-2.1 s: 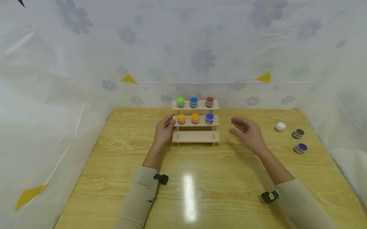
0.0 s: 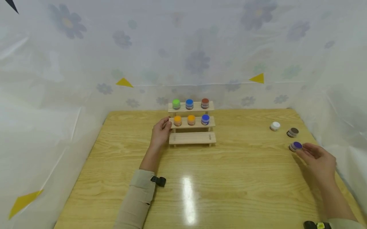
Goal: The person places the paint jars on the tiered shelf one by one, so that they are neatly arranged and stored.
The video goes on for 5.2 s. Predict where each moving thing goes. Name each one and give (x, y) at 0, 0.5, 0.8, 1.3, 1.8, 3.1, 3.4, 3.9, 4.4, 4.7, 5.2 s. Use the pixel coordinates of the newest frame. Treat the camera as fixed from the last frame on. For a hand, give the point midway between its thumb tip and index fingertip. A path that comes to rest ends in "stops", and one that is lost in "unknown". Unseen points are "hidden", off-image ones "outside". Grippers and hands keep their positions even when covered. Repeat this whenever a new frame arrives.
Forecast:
purple paint jar: (296, 147) (295, 147) (294, 146) (280, 141) (253, 133) (187, 135) (181, 136) stops
right hand: (301, 148) (296, 147) (293, 146) (281, 141) (255, 133) (189, 135) (182, 135) (180, 136) (187, 136) (198, 137) (225, 134)

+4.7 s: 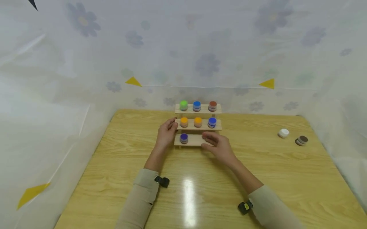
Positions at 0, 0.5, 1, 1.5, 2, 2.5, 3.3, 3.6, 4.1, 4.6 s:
black paint jar: (302, 141) (302, 141) (302, 141) (302, 141) (302, 141) (303, 140) (295, 141) (284, 142) (259, 137) (229, 136)
right hand: (204, 139) (231, 138) (265, 140) (300, 147) (312, 145) (304, 139) (297, 140) (286, 141) (262, 137) (230, 136)

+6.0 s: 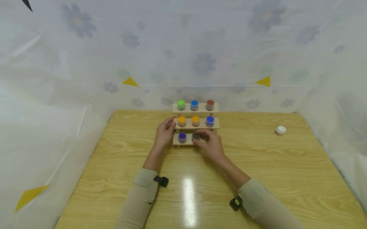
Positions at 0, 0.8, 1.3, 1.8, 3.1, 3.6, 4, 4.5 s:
white paint jar: (280, 130) (280, 130) (280, 130) (280, 130) (271, 130) (250, 131) (228, 135) (212, 138)
right hand: (196, 137) (222, 135) (258, 134) (283, 135) (272, 128) (250, 131) (229, 135) (212, 137)

